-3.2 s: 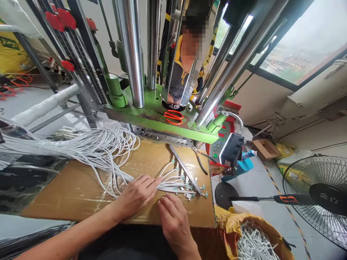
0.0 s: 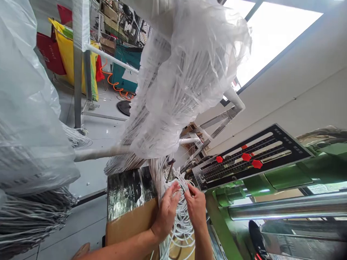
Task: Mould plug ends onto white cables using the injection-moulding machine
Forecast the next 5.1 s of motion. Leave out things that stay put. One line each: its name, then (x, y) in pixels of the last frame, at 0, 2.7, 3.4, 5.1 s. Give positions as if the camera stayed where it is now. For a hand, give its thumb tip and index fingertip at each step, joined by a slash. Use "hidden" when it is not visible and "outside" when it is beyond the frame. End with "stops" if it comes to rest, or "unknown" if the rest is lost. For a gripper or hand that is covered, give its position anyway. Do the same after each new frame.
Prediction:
white plastic runner scrap: hidden (236, 253) outside hidden
large bundle of white cables: (179, 199) (169, 188) stops
left hand: (179, 191)/(178, 182) (236, 238)/(236, 238) outside unknown
right hand: (186, 188)/(182, 184) outside unknown

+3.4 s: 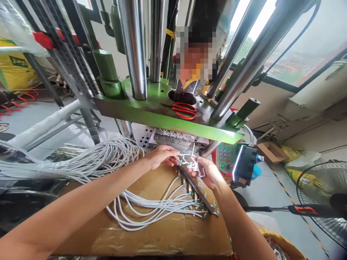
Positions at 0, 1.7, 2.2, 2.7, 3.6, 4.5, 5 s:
metal jig bar with pins: (198, 190) (198, 190) (198, 190) (198, 190) (190, 179) (180, 137) hidden
small bunch of white cables: (163, 202) (163, 202) (163, 202) (163, 202) (169, 200) (165, 160) (163, 160)

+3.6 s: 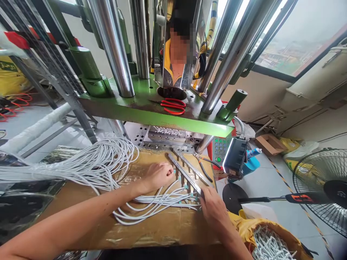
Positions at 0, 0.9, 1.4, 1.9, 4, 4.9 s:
metal jig bar with pins: (185, 174) (173, 133) hidden hidden hidden hidden
small bunch of white cables: (165, 195) (160, 157) (159, 157) (158, 157) (154, 160) (154, 160)
left hand: (171, 172)/(171, 176) (161, 131)/(159, 126) unknown
right hand: (204, 198)/(198, 193) (181, 135)/(184, 133) unknown

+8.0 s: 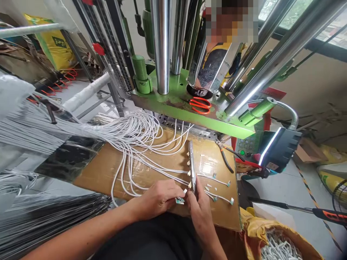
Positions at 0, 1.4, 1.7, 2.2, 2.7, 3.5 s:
small bunch of white cables: (165, 195) (170, 182) (173, 182) (172, 179) (173, 177) (173, 176)
left hand: (175, 196)/(186, 199) (175, 180)/(184, 179) (176, 179)/(186, 181) (183, 174)/(185, 176) (179, 169)/(186, 169) (181, 165)/(186, 166)

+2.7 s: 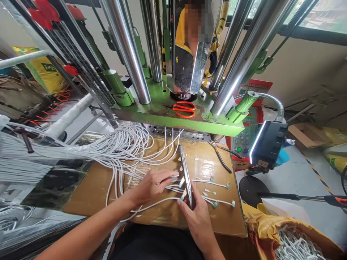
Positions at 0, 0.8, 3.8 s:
metal jig bar with pins: (186, 176) (186, 176) (201, 181)
small bunch of white cables: (168, 148) (168, 148) (173, 139)
small bunch of white cables: (167, 188) (168, 186) (175, 180)
left hand: (172, 179)/(179, 177) (173, 173)/(180, 174) (178, 131)/(181, 128)
right hand: (180, 198)/(187, 179) (180, 199)/(186, 178) (198, 160)/(200, 148)

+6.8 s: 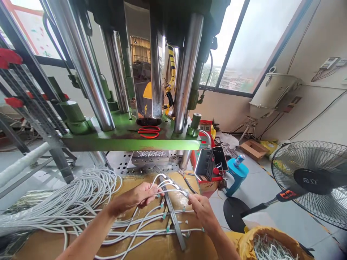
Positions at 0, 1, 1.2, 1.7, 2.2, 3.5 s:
metal jig bar with pins: (184, 185) (170, 190) stops
metal jig bar with pins: (175, 219) (175, 219) (175, 219) (175, 219) (175, 219) (157, 166)
small bunch of white cables: (162, 188) (136, 221) (131, 223) (128, 235) (124, 236) hidden
small bunch of white cables: (146, 222) (146, 222) (146, 222) (146, 222) (146, 222) (143, 192)
left hand: (159, 187)/(162, 195) (128, 216)/(130, 228) (130, 223)/(131, 241) (134, 226)/(141, 231) (127, 222)/(131, 232) (142, 170)/(140, 157)
right hand: (190, 193)/(190, 205) (132, 234)/(137, 211) (126, 209)/(129, 217) (133, 209)/(133, 216) (129, 219)/(130, 217) (165, 176)/(166, 166)

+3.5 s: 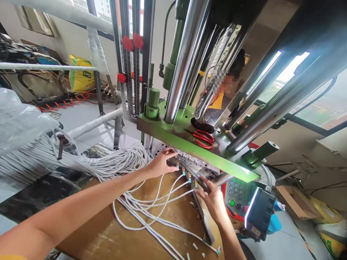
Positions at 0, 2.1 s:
small bunch of white cables: (171, 191) (171, 173)
left hand: (177, 169)/(178, 155) (167, 163)/(167, 162)
right hand: (196, 189)/(199, 177) (192, 159)/(189, 158)

